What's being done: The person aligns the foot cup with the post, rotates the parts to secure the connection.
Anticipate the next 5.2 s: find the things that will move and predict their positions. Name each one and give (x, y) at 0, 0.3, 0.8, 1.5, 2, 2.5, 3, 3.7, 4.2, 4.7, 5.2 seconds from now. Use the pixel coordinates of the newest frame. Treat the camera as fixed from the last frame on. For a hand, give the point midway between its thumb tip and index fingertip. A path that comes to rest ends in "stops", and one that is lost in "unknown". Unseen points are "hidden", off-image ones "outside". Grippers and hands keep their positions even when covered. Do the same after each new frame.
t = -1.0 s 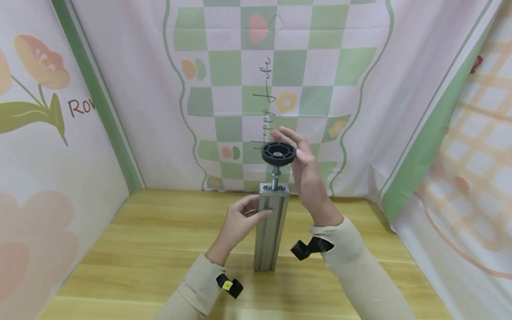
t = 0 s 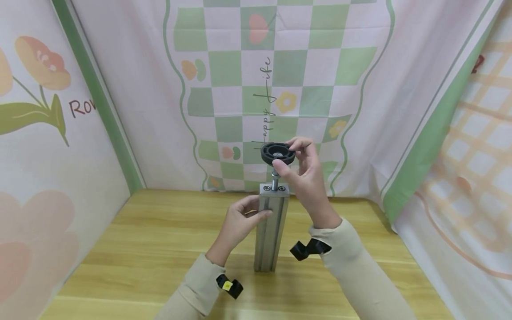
right hand: (293, 156) (297, 142) (295, 144) (299, 155) (291, 159) (295, 141) (295, 143) (297, 157) (292, 159) (297, 140) (296, 144)

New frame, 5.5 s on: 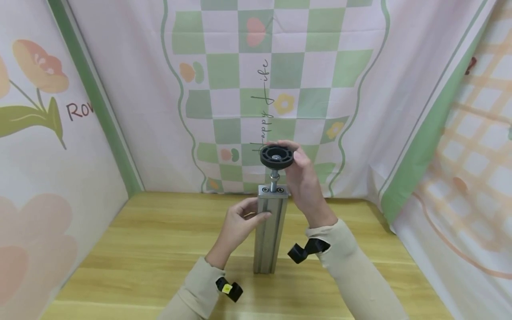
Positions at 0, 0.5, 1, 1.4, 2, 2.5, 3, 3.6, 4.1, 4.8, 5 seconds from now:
right hand: (295, 147) (293, 161) (301, 147) (295, 145) (296, 148) (293, 160) (293, 149) (295, 141) (293, 145) (300, 159) (294, 162)

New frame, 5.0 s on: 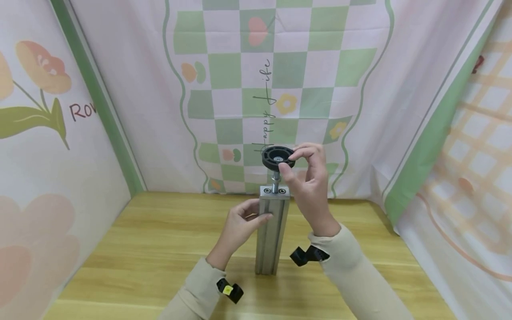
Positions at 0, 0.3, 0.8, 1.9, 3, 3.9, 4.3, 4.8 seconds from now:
right hand: (296, 163) (297, 160) (293, 144) (298, 157) (297, 142) (297, 152) (296, 162) (299, 158)

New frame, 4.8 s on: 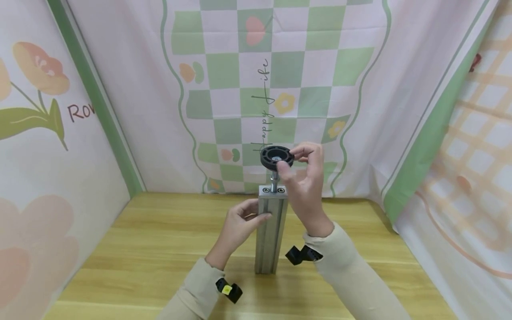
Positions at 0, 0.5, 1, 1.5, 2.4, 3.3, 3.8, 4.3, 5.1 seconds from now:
right hand: (297, 157) (293, 140) (291, 146) (297, 152) (291, 159) (292, 146) (297, 152) (291, 162) (293, 146)

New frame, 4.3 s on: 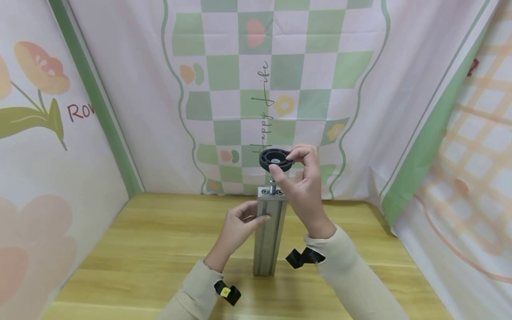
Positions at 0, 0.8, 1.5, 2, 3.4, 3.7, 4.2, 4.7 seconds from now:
right hand: (291, 164) (292, 148) (294, 156) (288, 164) (296, 158) (295, 164) (289, 165) (296, 145)

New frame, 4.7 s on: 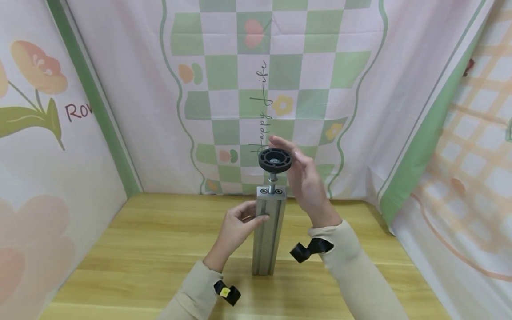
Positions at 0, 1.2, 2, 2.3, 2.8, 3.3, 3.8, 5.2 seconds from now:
right hand: (294, 145) (295, 163) (289, 143) (286, 148) (291, 151) (287, 161) (288, 153) (296, 158)

